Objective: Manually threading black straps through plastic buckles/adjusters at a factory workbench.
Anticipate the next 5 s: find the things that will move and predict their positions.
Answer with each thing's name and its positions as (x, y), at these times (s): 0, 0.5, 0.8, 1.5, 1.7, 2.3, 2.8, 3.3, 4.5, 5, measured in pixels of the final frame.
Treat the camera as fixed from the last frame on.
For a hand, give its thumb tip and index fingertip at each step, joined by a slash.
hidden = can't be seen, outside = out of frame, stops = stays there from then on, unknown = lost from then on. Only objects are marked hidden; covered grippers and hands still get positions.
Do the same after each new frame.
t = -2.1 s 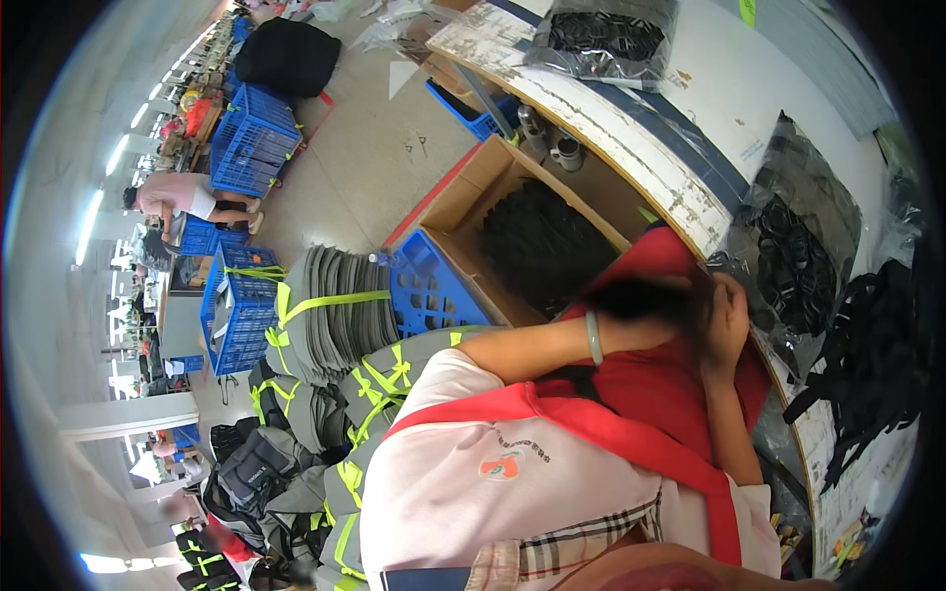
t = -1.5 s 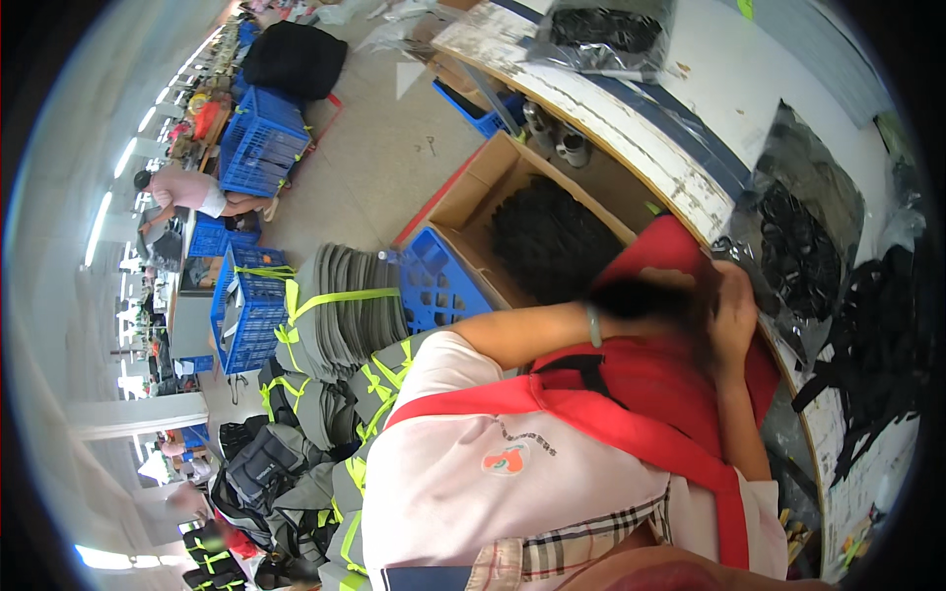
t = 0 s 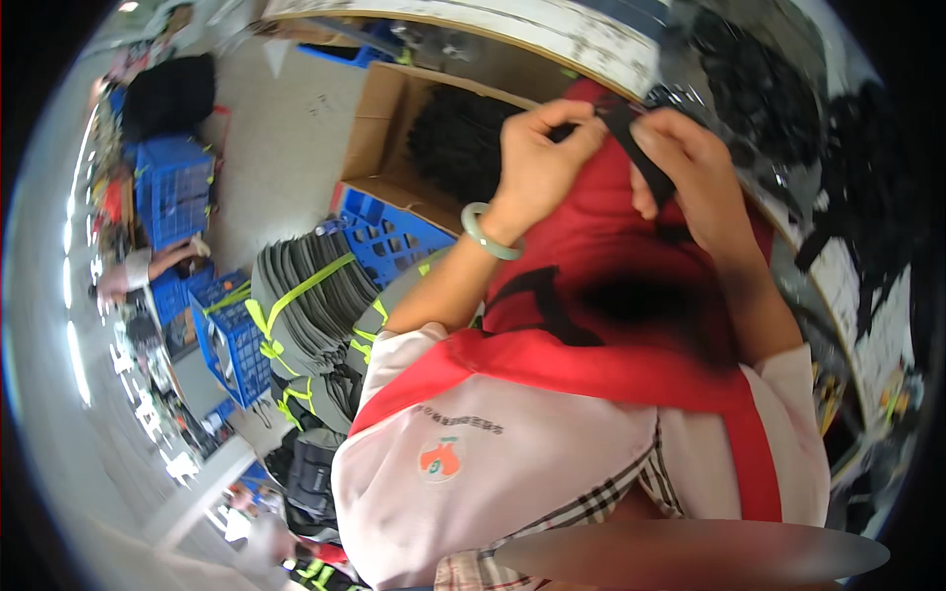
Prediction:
black webbing strap: (639, 152) (651, 172) (647, 179) (642, 179) (637, 167) (595, 181) hidden hidden hidden hidden
black plastic buckle: (603, 112) (619, 131) (617, 133) (629, 158) (621, 144) (599, 164) hidden hidden hidden hidden
left hand: (600, 126)/(600, 124) (614, 148)/(612, 137) (612, 153)/(611, 139) (614, 148)/(623, 155) (617, 148)/(617, 144) (589, 166)/(596, 158) (434, 104)/(446, 92) outside (682, 204)/(695, 191) (671, 180)/(677, 198)
right hand: (643, 132)/(629, 143) (656, 144)/(642, 161) (646, 143)/(634, 157) (655, 163)/(652, 155) (653, 172)/(652, 171) (618, 158)/(608, 172) (563, 178)/(556, 173) (597, 168)/(589, 164) (700, 202)/(682, 203) (817, 240)/(821, 226)

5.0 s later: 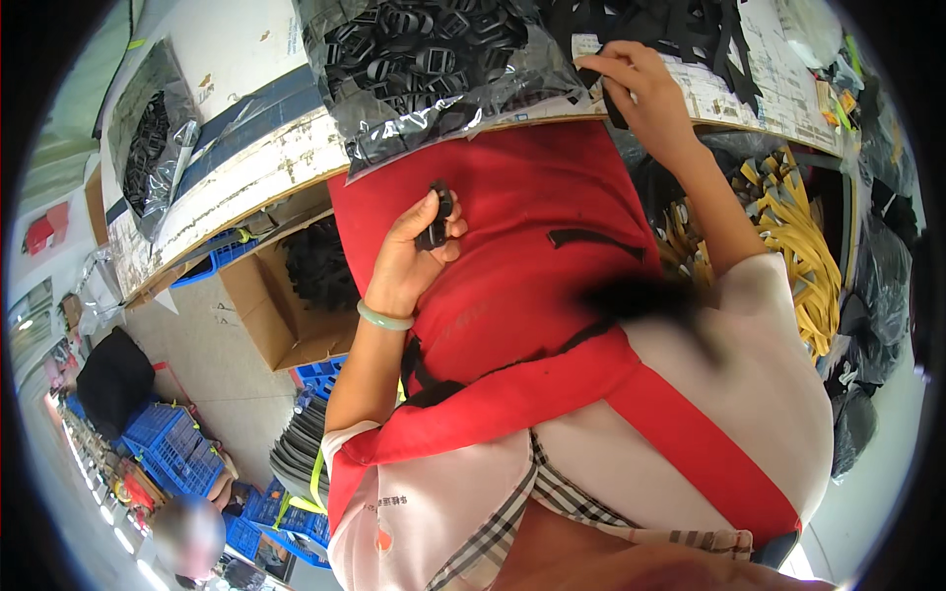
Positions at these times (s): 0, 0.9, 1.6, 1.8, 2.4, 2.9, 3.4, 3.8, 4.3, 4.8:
black webbing strap: hidden (701, 159) (484, 210) (468, 202) (469, 211) (457, 208) (431, 215) stops
black plastic buckle: (440, 201) (448, 190) (432, 193) (426, 194) (427, 202) (416, 197) (417, 203) stops
left hand: (427, 194)/(448, 200) (436, 191)/(444, 201) (434, 207)/(424, 201) (432, 208)/(418, 198) (433, 214)/(425, 203) (423, 212)/(412, 197) (404, 207)/(407, 193) (405, 209)/(411, 202) (421, 212)/(411, 203) (421, 214)/(419, 205)
right hand: (608, 80)/(595, 67) (669, 132)/(683, 106) (435, 167)/(444, 181) (433, 170)/(431, 164) (426, 189)/(419, 171) (426, 189)/(424, 187) (432, 200)/(420, 195) (432, 196)/(426, 174) (438, 210)/(437, 189) (433, 194)/(429, 191)

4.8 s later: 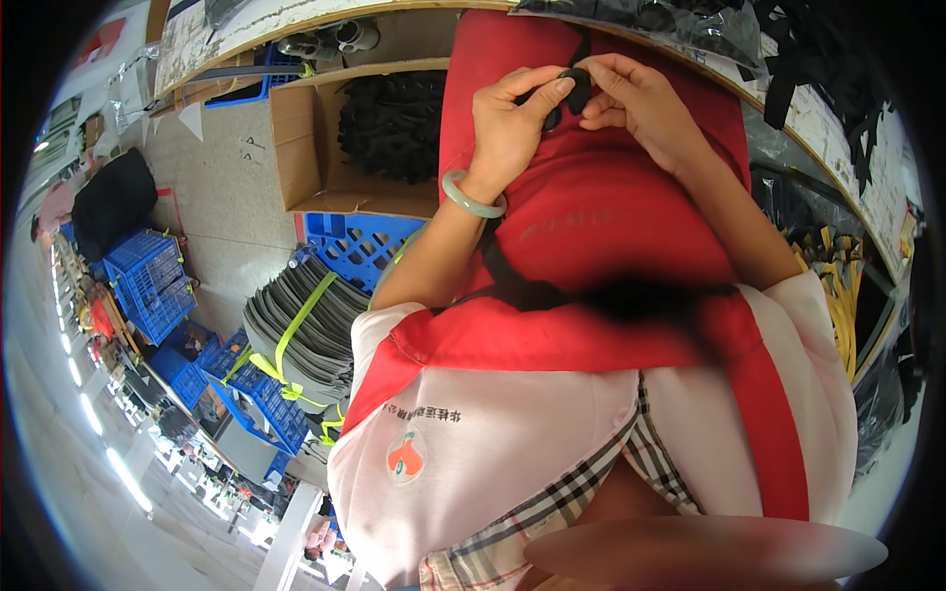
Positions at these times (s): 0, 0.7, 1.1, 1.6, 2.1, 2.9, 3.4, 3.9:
black webbing strap: hidden hidden hidden hidden (765, 33) (616, 81) (595, 65) (591, 73)
black plastic buckle: hidden hidden (552, 89) (537, 87) (568, 80) (596, 63) (585, 73) (572, 55)
left hand: (568, 86)/(567, 77) (414, 121)/(418, 106) (507, 83)/(546, 85) (541, 90)/(551, 89) (558, 76)/(574, 92) (596, 80)/(595, 63) (580, 87)/(586, 71) (563, 62)/(569, 60)
right hand: (592, 73)/(580, 71) (474, 143)/(472, 142) (570, 93)/(564, 98) (779, 52)/(774, 37) (775, 57)/(774, 47) (631, 67)/(613, 77) (617, 62)/(600, 63) (612, 85)/(608, 75)

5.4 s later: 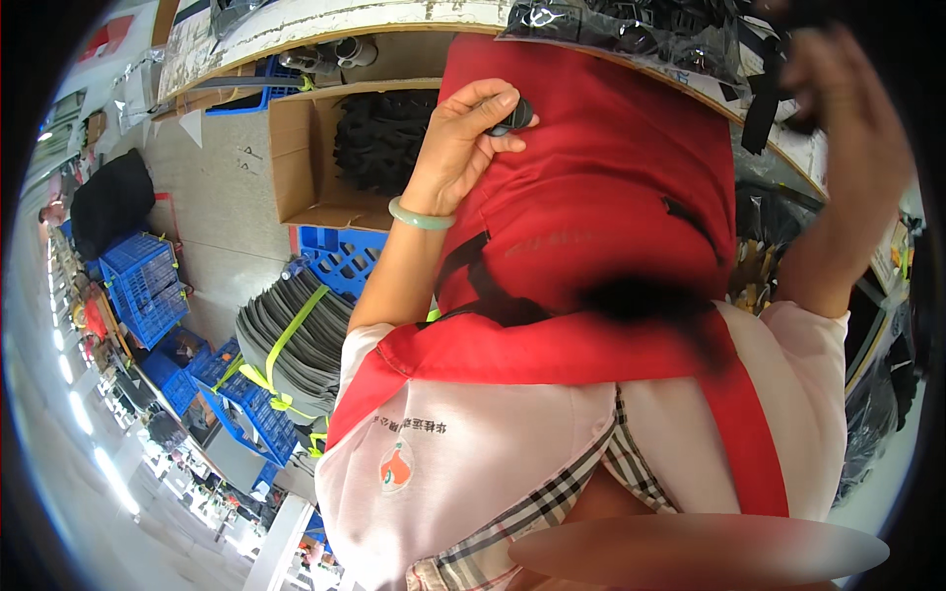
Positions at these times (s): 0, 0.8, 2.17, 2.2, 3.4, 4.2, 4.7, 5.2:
black webbing strap: hidden (580, 112) (584, 126) (584, 127) (515, 115) (513, 92) hidden hidden
black plastic buckle: (514, 114) (530, 84) (535, 97) (536, 99) (532, 133) hidden hidden hidden
left hand: (502, 100)/(511, 90) (527, 93)/(534, 89) (534, 115)/(530, 103) (534, 115)/(530, 105) (500, 136)/(508, 132) (486, 80)/(496, 60) (566, 120)/(574, 106) (556, 117)/(561, 110)

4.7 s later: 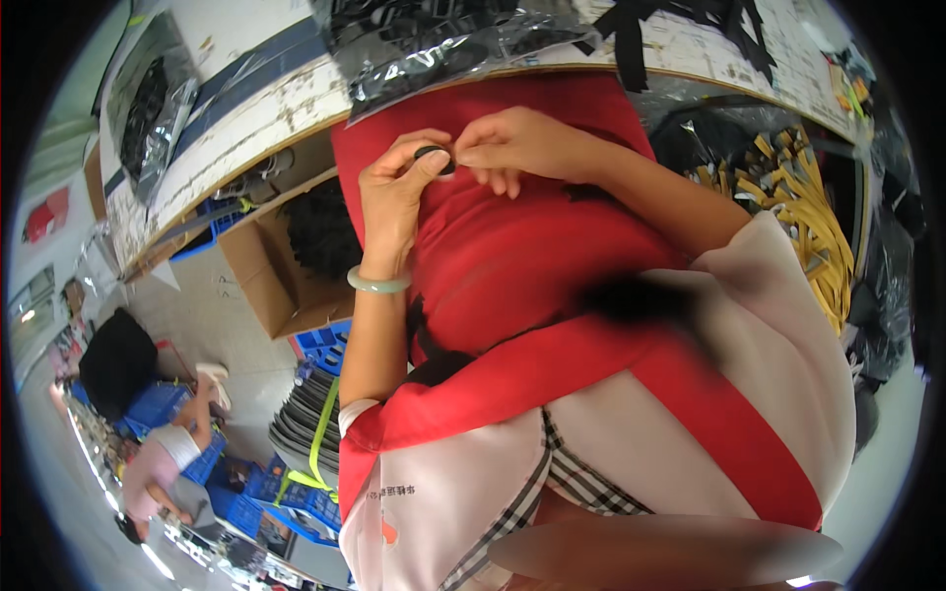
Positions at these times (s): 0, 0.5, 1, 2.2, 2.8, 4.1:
black webbing strap: (630, 47) (630, 47) (619, 43) (499, 166) (482, 144) (440, 168)
black plastic buckle: (435, 160) (436, 153) (455, 166) (444, 121) (435, 116) (426, 133)
left hand: (444, 160)/(446, 143) (440, 158)/(445, 147) (458, 171)/(460, 158) (444, 132)/(443, 116) (445, 133)/(435, 123) (422, 151)/(415, 135)
right hand: (471, 152)/(467, 166) (647, 71)/(659, 71) (642, 55)/(636, 47) (472, 138)/(478, 156) (455, 105)/(450, 118) (442, 135)/(439, 122)

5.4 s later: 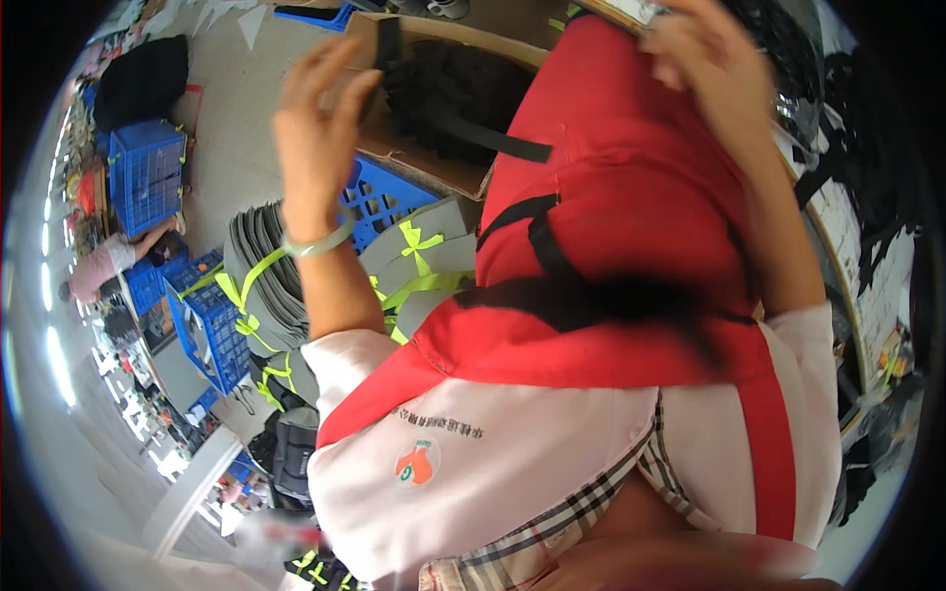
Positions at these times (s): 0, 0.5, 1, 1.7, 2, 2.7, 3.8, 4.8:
handful of black plastic buckles: hidden hidden hidden hidden hidden (725, 5) (732, 113) (719, 149)
left hand: (361, 78)/(362, 55) (163, 518)/(81, 469) (193, 386)/(179, 386) unknown

